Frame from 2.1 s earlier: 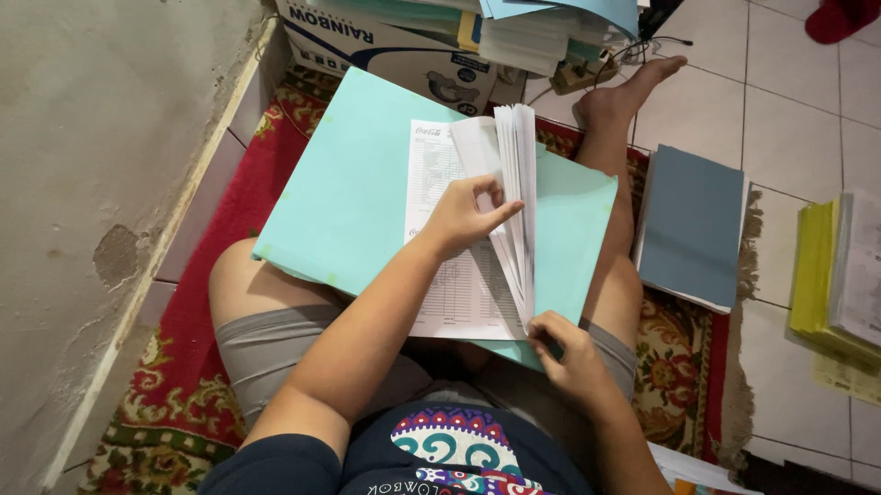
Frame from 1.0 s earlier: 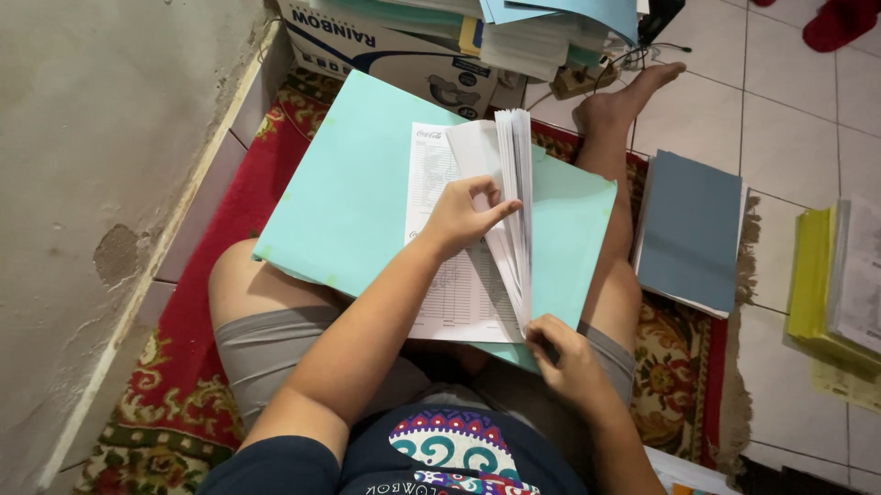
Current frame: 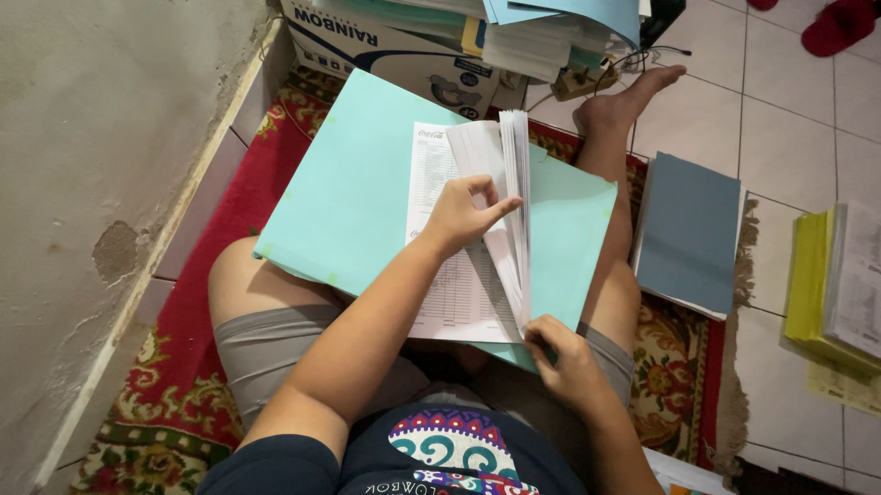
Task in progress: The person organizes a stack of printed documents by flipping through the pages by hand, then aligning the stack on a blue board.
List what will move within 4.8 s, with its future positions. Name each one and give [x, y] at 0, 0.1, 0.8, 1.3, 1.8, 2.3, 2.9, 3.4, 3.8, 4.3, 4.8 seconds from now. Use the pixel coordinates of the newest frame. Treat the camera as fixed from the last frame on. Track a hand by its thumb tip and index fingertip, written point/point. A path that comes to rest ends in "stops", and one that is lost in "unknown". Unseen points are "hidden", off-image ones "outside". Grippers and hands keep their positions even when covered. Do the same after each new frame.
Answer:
left hand: [522, 201]/[489, 212] [522, 203]/[489, 212] [519, 195]/[497, 210] [519, 200]/[497, 208] [522, 194]/[496, 206] [518, 197]/[499, 205] [514, 199]/[498, 204] [513, 198]/[497, 204] [513, 198]/[497, 204] [513, 199]/[498, 202] [510, 201]/[490, 192]

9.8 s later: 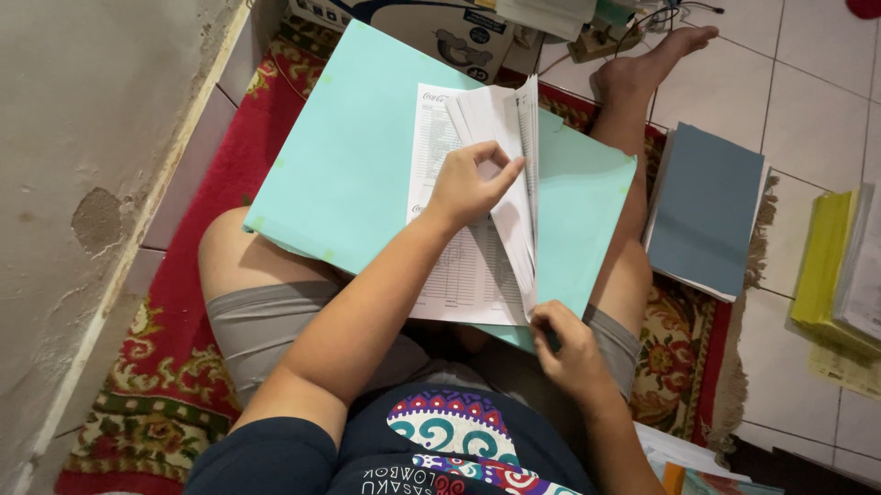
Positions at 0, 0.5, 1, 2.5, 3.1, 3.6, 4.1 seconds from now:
batch of white printed forms: [511, 197] [514, 202] [487, 200] [710, 214] stops
thin batch of white printed forms: [465, 258] [465, 258] hidden [489, 203] [491, 208] [484, 203] [481, 210]
left hand: [524, 165]/[511, 172] [512, 147]/[519, 161] [398, 132]/[427, 116] [487, 156]/[490, 160] [487, 158]/[487, 163] [490, 168]/[488, 166] [533, 188]/[492, 198]
right hand: [533, 334]/[530, 324] [531, 312]/[561, 274] [536, 295]/[546, 259] [546, 324]/[549, 300] [537, 303]/[559, 293] [532, 312]/[542, 308] [530, 323]/[533, 315]

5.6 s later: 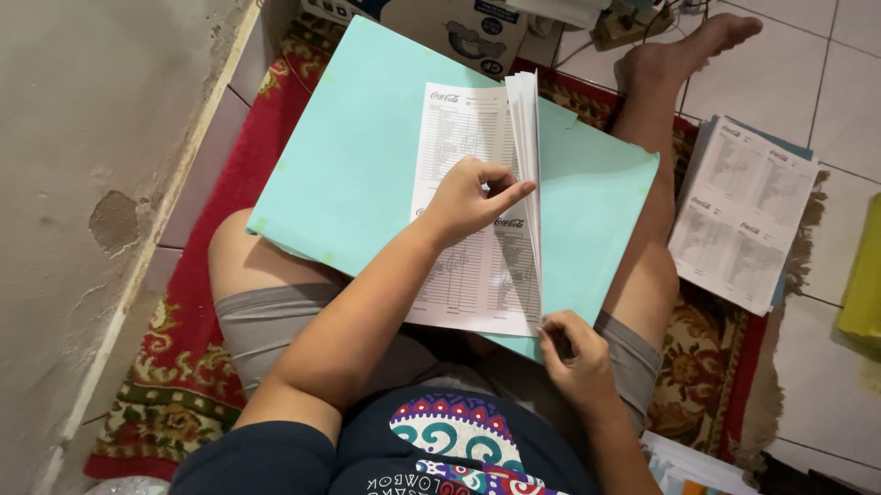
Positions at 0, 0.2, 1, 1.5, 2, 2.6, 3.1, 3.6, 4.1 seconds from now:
thin batch of white printed forms: [524, 199] [526, 199] [517, 200] [519, 201] [514, 202] [514, 201] [512, 204] [499, 212] [682, 194]
left hand: [533, 185]/[489, 205] [533, 184]/[500, 203] [536, 189]/[520, 200] [533, 184]/[527, 194] [526, 177]/[506, 195] [517, 172]/[511, 197] [529, 172]/[491, 188] [462, 157]/[441, 95] [468, 209]/[473, 199]
right hand: [542, 332]/[544, 332] [541, 332]/[544, 330] [542, 334]/[540, 332] [542, 334]/[541, 332] [541, 334]/[540, 333] [536, 332]/[535, 332] [534, 345]/[554, 327] [514, 322]/[559, 277] [693, 320]/[714, 303]

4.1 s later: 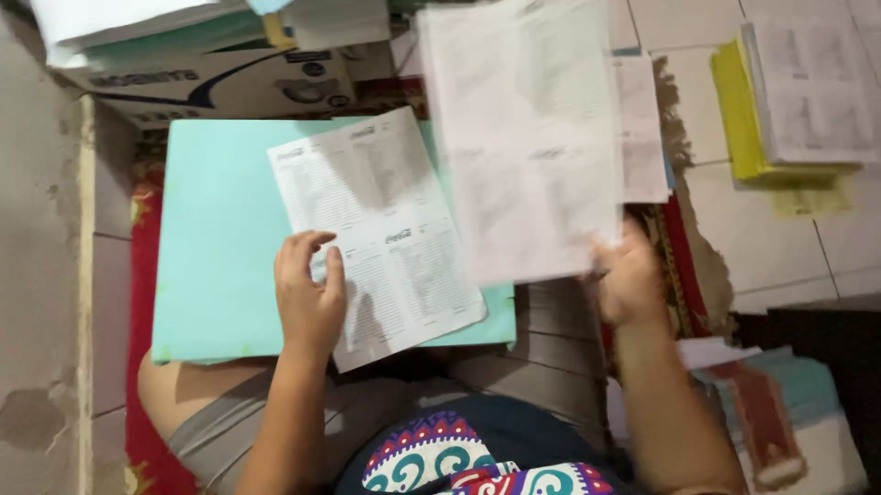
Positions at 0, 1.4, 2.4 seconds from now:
thin batch of white printed forms: [526, 142] [609, 122] [622, 171]
left hand: [335, 249]/[335, 238] [359, 250]/[356, 238] [345, 250]/[344, 250]
right hand: [589, 242]/[599, 219] [593, 201]/[592, 203] [574, 310]/[577, 310]

